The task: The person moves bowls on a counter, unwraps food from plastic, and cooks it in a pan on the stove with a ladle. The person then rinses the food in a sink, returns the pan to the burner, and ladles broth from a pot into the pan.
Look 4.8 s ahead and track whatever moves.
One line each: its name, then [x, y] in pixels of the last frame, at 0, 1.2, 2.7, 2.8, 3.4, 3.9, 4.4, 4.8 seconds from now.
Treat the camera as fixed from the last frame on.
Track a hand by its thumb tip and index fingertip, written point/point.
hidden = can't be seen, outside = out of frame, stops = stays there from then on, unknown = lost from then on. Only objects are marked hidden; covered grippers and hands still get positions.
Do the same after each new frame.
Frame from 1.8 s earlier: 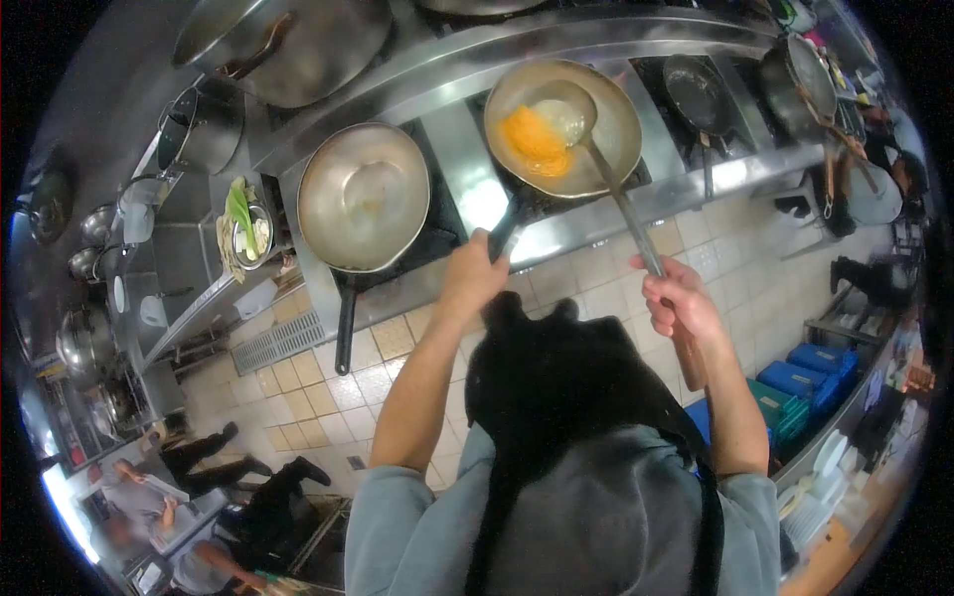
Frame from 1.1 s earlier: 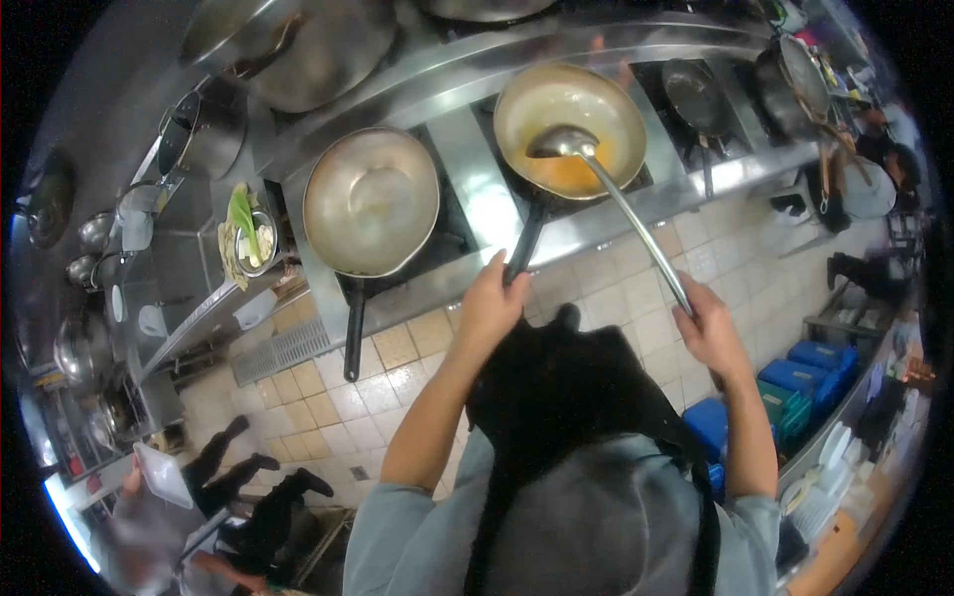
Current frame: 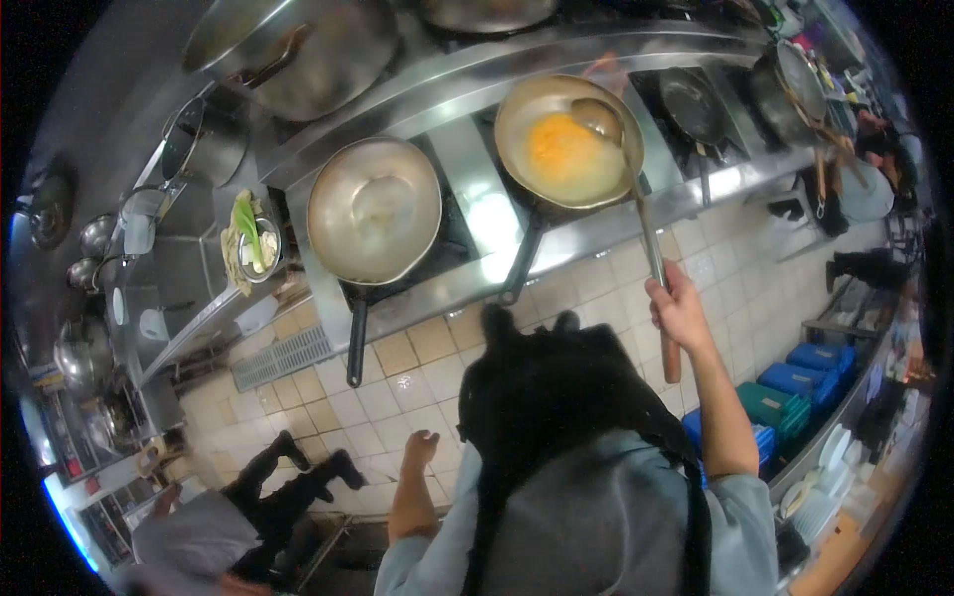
long metal ladle with wooden handle: [644, 218] [626, 230] [610, 227] [616, 225] [616, 230] [622, 231] [632, 222] [626, 236]
left hand: [436, 433]/[428, 432] [427, 404]/[422, 400] [604, 340]/[603, 352] [608, 348]/[606, 360] [614, 330]/[610, 358] [447, 406]/[446, 405] [431, 396]/[431, 396] [428, 401]/[428, 403]
right hand: [650, 284]/[652, 266] [638, 300]/[635, 276] [593, 234]/[579, 248] [588, 228]/[580, 240] [621, 284]/[609, 281] [639, 314]/[638, 291] [646, 295]/[645, 273] [644, 310]/[635, 296]

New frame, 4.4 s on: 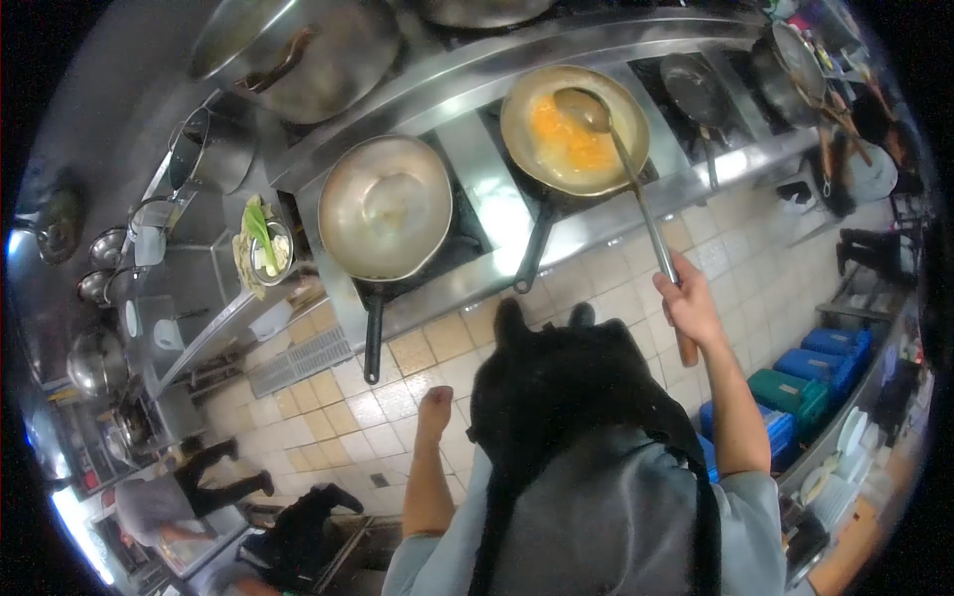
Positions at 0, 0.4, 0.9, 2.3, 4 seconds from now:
long metal ladle with wooden handle: [642, 206] [637, 219] [638, 208] [669, 200] [647, 223]
right hand: [660, 277]/[658, 256] [659, 291]/[649, 279] [658, 272]/[645, 255] [682, 268]/[675, 247] [677, 315]/[679, 284]

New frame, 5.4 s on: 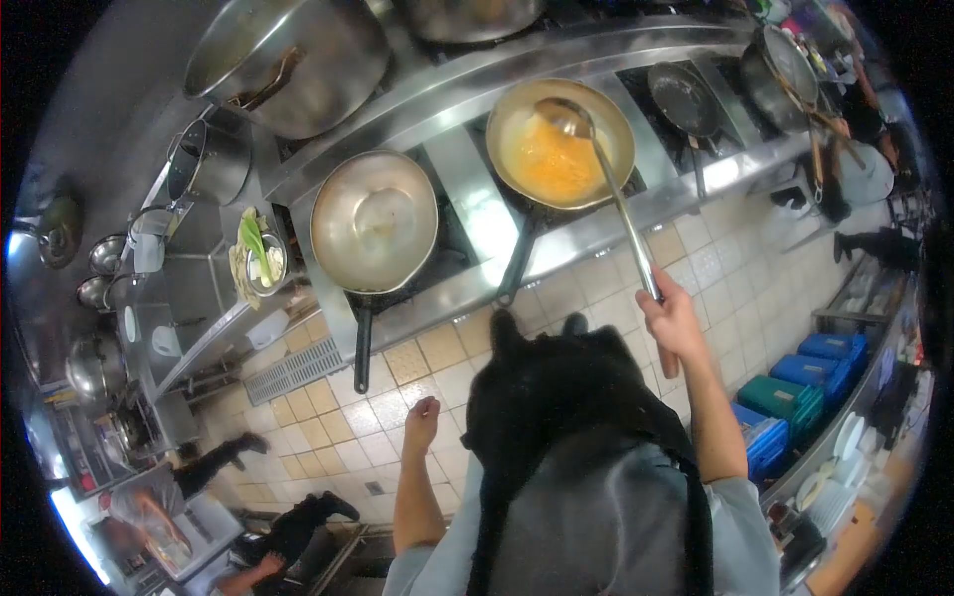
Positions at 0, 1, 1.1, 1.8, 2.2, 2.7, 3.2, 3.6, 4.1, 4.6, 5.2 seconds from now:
long metal ladle with wooden handle: [623, 213] [630, 217] [632, 212] [624, 217] [640, 224] [619, 226] [621, 225] [620, 200] [616, 214] [632, 225] [617, 248]
right hand: [644, 294]/[649, 263] [649, 294]/[653, 268] [651, 289]/[656, 262] [652, 284]/[637, 266] [657, 302]/[653, 275] [647, 311]/[644, 281] [655, 307]/[653, 279] [639, 277]/[641, 251] [637, 285]/[629, 264] [654, 310]/[650, 282] [650, 342]/[652, 312]

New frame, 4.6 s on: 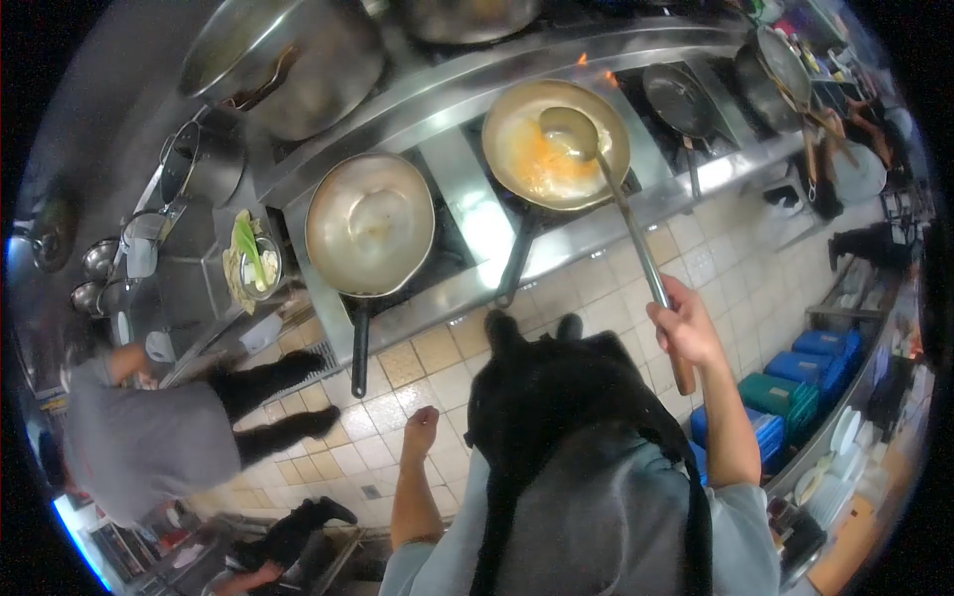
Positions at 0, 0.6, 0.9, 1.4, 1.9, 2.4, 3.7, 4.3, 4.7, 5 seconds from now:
long metal ladle with wooden handle: [630, 225] [615, 249] [613, 229] [619, 193] [617, 238] [639, 264] [616, 217] [627, 220] [644, 220] [601, 227]
right hand: [653, 310]/[648, 282] [649, 341]/[650, 311] [642, 310]/[645, 284] [645, 273]/[648, 242] [664, 314]/[661, 275] [689, 357]/[689, 322] [637, 292]/[633, 279] [647, 279]/[634, 265] [652, 286]/[649, 269] [624, 280]/[610, 266]

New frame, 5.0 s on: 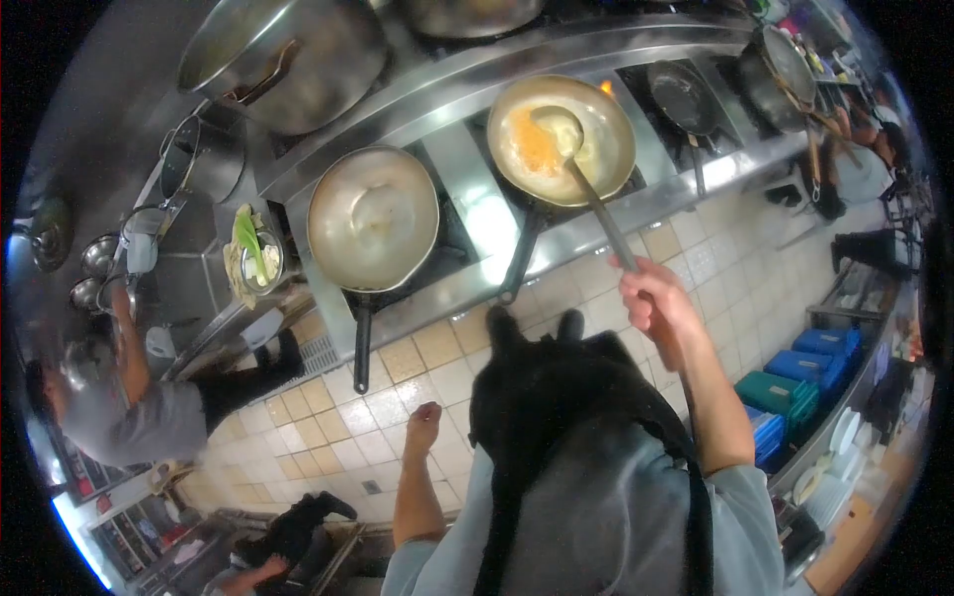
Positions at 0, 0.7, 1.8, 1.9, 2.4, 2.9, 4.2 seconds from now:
long metal ladle with wooden handle: [608, 223] [655, 217] [629, 224] [623, 225] [644, 223] [619, 213] [647, 157]
left hand: [437, 408]/[436, 406] [440, 402]/[437, 399] [434, 403]/[431, 400] [433, 403]/[430, 400] [437, 409]/[435, 407] [432, 410]/[430, 407] [420, 445]/[420, 444]
right hand: [630, 277]/[616, 263] [667, 290]/[664, 266] [657, 306]/[658, 277] [648, 304]/[650, 277] [658, 301]/[657, 279] [649, 272]/[630, 257] [667, 230]/[673, 203]

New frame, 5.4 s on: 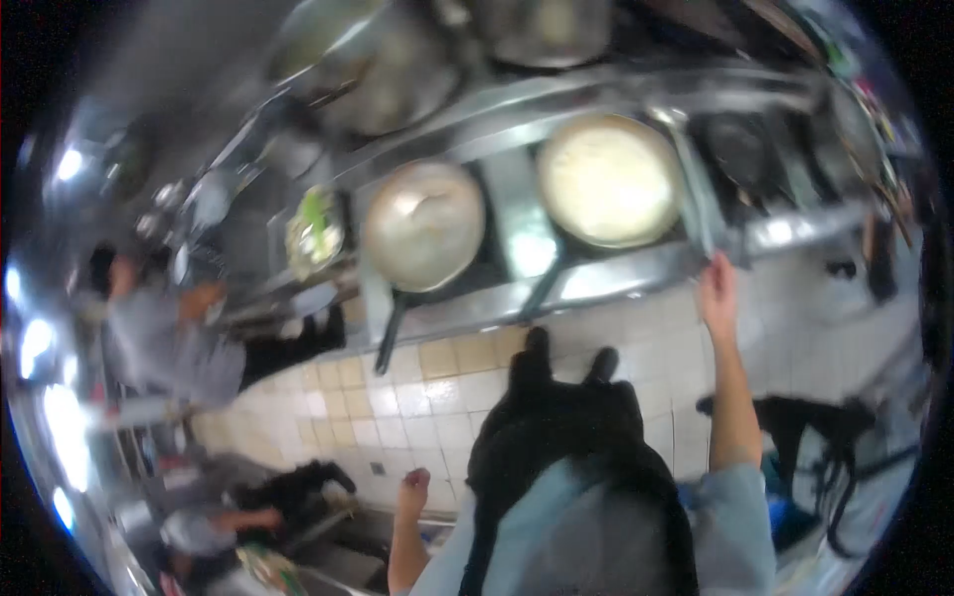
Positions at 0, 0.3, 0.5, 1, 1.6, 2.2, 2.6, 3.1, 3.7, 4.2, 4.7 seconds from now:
metal frying pan with black handle: [608, 183] [608, 183] [598, 186] [592, 186] [594, 188] [471, 221] [352, 246] [299, 234] [283, 243] [263, 233] [250, 230]
round mesh strainer with long handle: [260, 133] [260, 133] [260, 133] [260, 133] [260, 133] [260, 133] [260, 133] [260, 133] [219, 166] [194, 209] [229, 246]
left hand: [427, 474]/[427, 473] [428, 499]/[425, 496] [422, 490]/[420, 487] [383, 478]/[381, 473] [374, 483]/[377, 482] [262, 419]/[265, 412] [187, 356]/[190, 349] [191, 218]/[194, 216] [184, 230]/[185, 220] [194, 298]/[196, 290] [217, 304]/[224, 309]
right hand: [705, 276]/[716, 255] [602, 306]/[588, 299] [545, 286]/[529, 284] [547, 283]/[544, 283] [571, 313]/[576, 306] [441, 385]/[448, 378] [331, 390]/[334, 382] [284, 347]/[290, 344] [260, 341]/[267, 343] [244, 320]/[251, 315] [239, 285]/[244, 281]

